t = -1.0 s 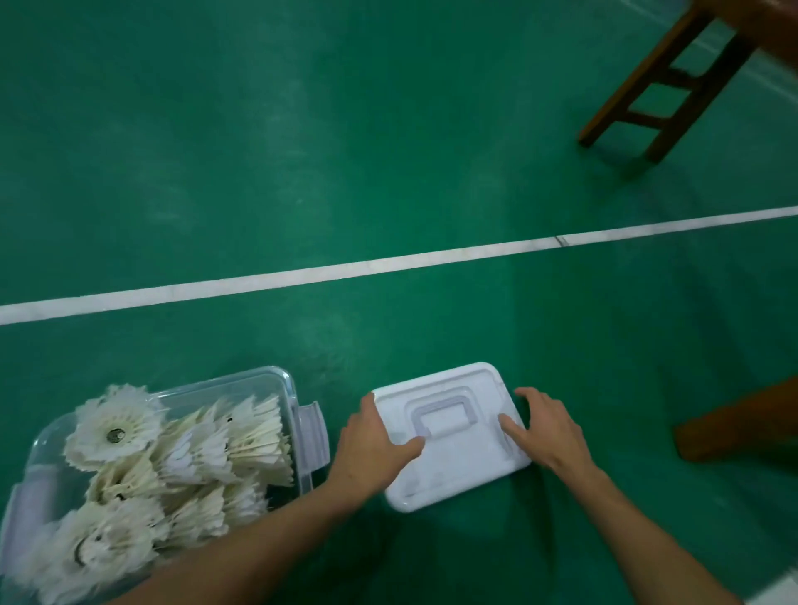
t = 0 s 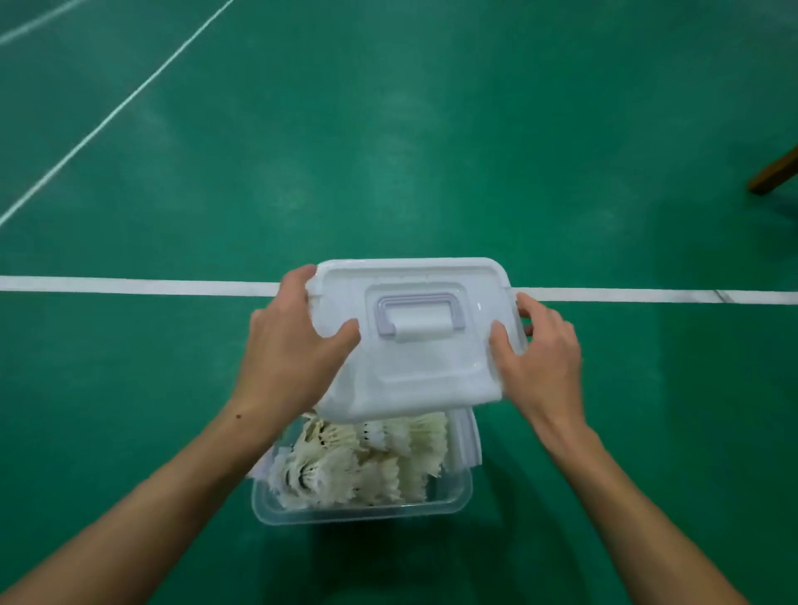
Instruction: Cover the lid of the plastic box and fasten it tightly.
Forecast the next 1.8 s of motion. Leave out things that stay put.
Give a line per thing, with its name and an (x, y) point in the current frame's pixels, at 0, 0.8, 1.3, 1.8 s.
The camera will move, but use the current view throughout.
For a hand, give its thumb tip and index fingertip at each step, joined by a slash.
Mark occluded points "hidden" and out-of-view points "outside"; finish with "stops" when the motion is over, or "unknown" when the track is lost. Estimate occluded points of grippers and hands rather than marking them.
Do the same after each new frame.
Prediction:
white plastic lid with handle: (414, 337) (354, 435) (362, 441) (364, 440)
left hand: (356, 320)/(318, 265) (283, 433)/(267, 382) (290, 439)/(234, 397) (288, 437)/(268, 421)
right hand: (501, 327)/(522, 300) (426, 419)/(448, 396) (431, 427)/(498, 412) (435, 426)/(464, 422)

